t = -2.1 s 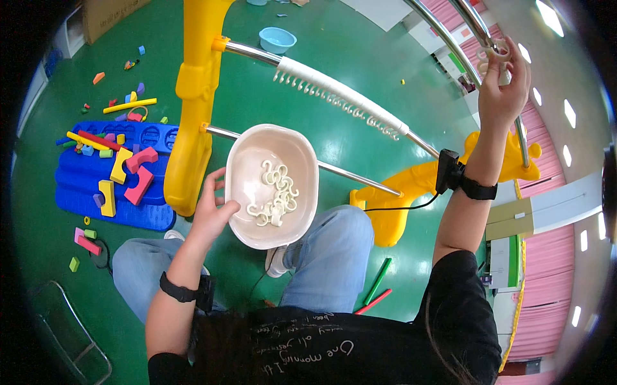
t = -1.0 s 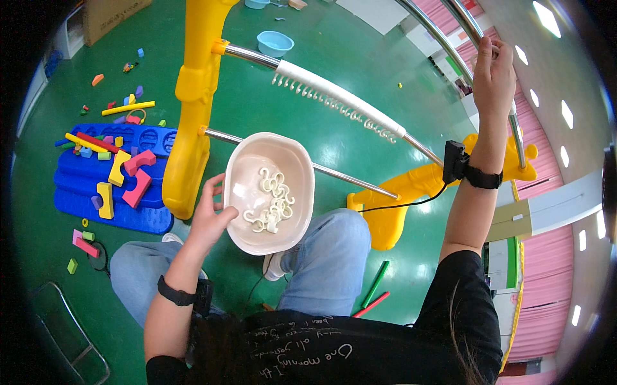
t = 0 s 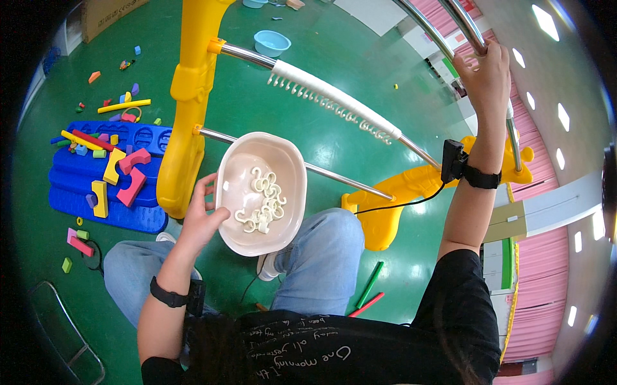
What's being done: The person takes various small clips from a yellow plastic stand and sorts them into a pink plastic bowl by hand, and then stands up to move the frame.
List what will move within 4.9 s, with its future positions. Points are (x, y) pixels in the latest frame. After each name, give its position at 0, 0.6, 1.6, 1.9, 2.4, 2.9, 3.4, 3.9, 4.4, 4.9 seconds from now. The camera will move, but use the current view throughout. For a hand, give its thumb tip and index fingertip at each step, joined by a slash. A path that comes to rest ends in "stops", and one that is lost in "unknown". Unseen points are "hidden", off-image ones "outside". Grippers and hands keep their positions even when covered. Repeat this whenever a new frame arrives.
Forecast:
white plastic hook clip: hidden hidden hidden hidden (271, 177) (276, 171) (278, 177) (290, 172) (491, 60) (480, 52)
right hand: (458, 55)/(482, 44) (462, 62)/(477, 45) (310, 179)/(311, 154) (283, 194)/(277, 175) (272, 188)/(268, 173) (277, 185)/(278, 165) (275, 184)/(284, 173) (283, 174)/(295, 173) (502, 43)/(502, 48) (493, 34)/(482, 39)

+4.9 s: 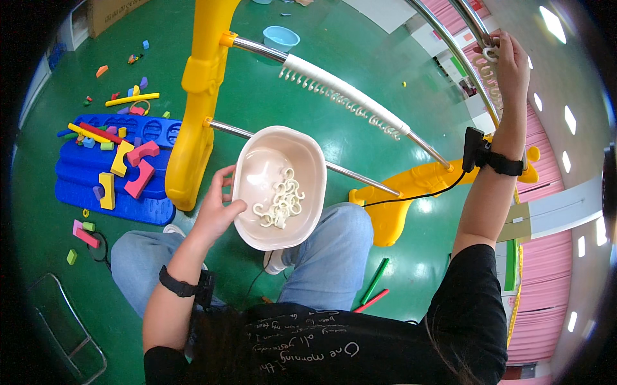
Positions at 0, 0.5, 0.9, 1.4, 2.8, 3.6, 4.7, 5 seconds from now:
right hand: (502, 35)/(491, 39) (500, 31)/(486, 30) (514, 35)/(503, 36) (500, 34)/(498, 39) (490, 37)/(485, 32) (461, 51)/(483, 47) (291, 200)/(282, 184) (291, 186)/(284, 174)

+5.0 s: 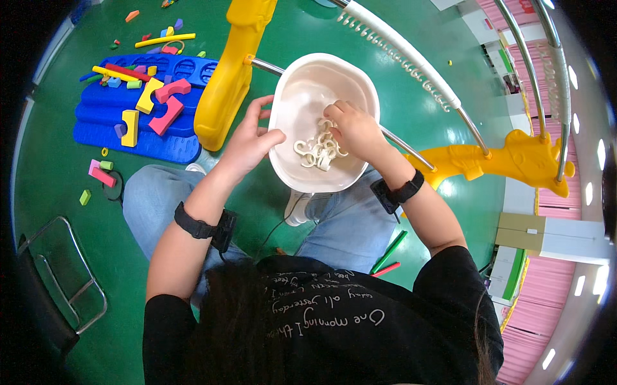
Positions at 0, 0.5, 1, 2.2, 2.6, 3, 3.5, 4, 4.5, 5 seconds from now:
white plastic hook clip: hidden (320, 128) (335, 112) (551, 30) (549, 29) (552, 36) (549, 41) stops
right hand: (333, 133)/(328, 119) (325, 137)/(320, 123) (333, 119)/(331, 99) (549, 32)/(551, 28) (553, 31)/(548, 26) unknown

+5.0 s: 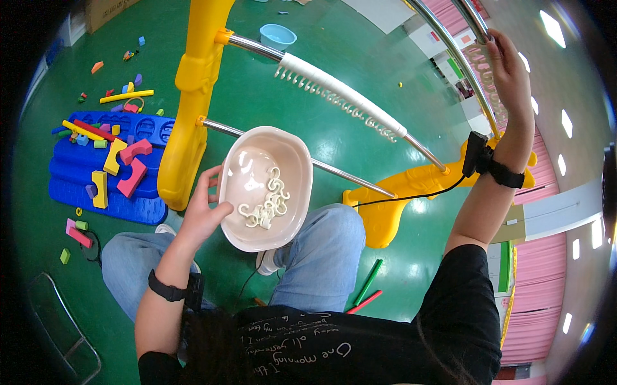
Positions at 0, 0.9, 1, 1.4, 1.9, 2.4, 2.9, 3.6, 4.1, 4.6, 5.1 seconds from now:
white plastic hook clip: hidden hidden hidden (274, 173) (276, 169) (279, 170) (281, 186) (272, 178) (369, 99) (476, 35) (480, 31)
right hand: (488, 43)/(485, 30) (408, 85)/(413, 64) (327, 143)/(319, 131) (285, 172)/(275, 165) (281, 174)/(277, 160) (282, 178)/(282, 162) (281, 195)/(291, 180) (278, 187)/(280, 177) (379, 113)/(392, 94) (482, 42)/(493, 26) (470, 29)/(475, 16)

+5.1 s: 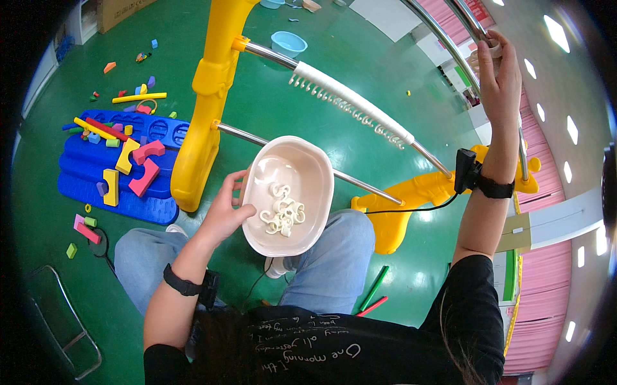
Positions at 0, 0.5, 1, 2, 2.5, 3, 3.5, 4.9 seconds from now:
white plastic hook clip: hidden hidden hidden hidden hidden (284, 182) (282, 183) (489, 53)
right hand: (484, 47)/(488, 34) (491, 34)/(486, 34) (466, 48)/(486, 36) (470, 57)/(480, 35) (319, 182)/(311, 168) (289, 194)/(289, 175) (284, 189)/(281, 176) (503, 38)/(491, 32)

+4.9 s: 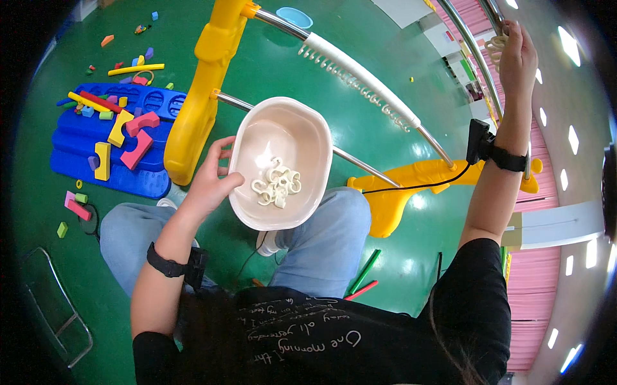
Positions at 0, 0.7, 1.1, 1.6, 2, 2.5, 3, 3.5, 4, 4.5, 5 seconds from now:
white plastic hook clip: hidden hidden hidden hidden (280, 170) (312, 117) (446, 47) (506, 13) (502, 14) (497, 19) (488, 29)
right hand: (514, 28)/(503, 21) (468, 28)/(492, 28) (467, 23)/(496, 21) (292, 169)/(286, 151) (279, 180)/(281, 163) (314, 128)/(316, 114) (450, 39)/(453, 33) (505, 6)/(510, 13) (511, 10)/(504, 6) (507, 18)/(501, 8) (499, 14)/(496, 4)

